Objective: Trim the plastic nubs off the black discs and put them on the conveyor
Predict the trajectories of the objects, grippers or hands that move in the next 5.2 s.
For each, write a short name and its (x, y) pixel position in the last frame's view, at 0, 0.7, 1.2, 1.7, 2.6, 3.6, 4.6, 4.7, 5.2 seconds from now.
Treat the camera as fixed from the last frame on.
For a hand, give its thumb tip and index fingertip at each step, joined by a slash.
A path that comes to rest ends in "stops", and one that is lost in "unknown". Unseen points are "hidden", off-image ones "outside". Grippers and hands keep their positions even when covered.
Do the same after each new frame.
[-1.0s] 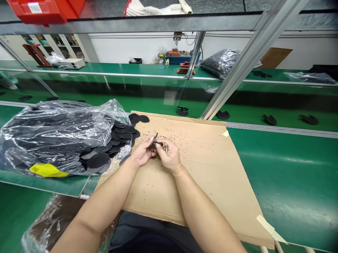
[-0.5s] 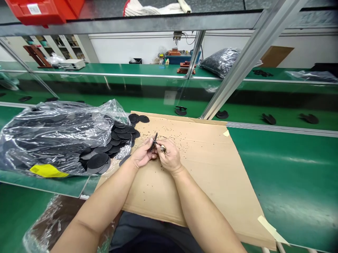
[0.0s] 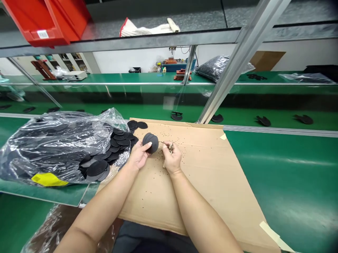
black plastic disc with nubs: (151, 143) (128, 114) stops
black plastic disc with nubs: (176, 116) (176, 116) (172, 115) (155, 151) (147, 145) (140, 144) (141, 145) (141, 145) (141, 142)
small metal cutters: (170, 147) (177, 147) (177, 146) (169, 148) hidden (154, 150) (155, 151) (155, 151) (161, 147)
left hand: (153, 142)/(150, 137) (171, 113)/(164, 109) (172, 114)/(168, 109) (155, 150)/(151, 139) (145, 141)/(145, 139) (142, 142)/(141, 138) (143, 143)/(142, 139) (143, 143)/(142, 139) (145, 142)/(139, 136)
right hand: (164, 145)/(163, 143) (172, 142)/(170, 143) (173, 142)/(170, 143) (163, 145)/(163, 139) unknown

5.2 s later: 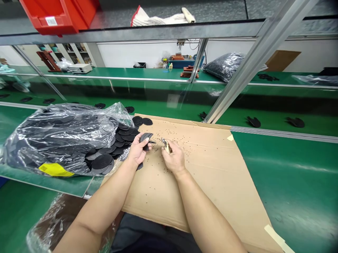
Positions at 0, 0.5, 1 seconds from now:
small metal cutters: (166, 145) (167, 144) (158, 150)
right hand: (164, 148)/(162, 141) (165, 148)/(163, 140) (158, 153)/(154, 147)

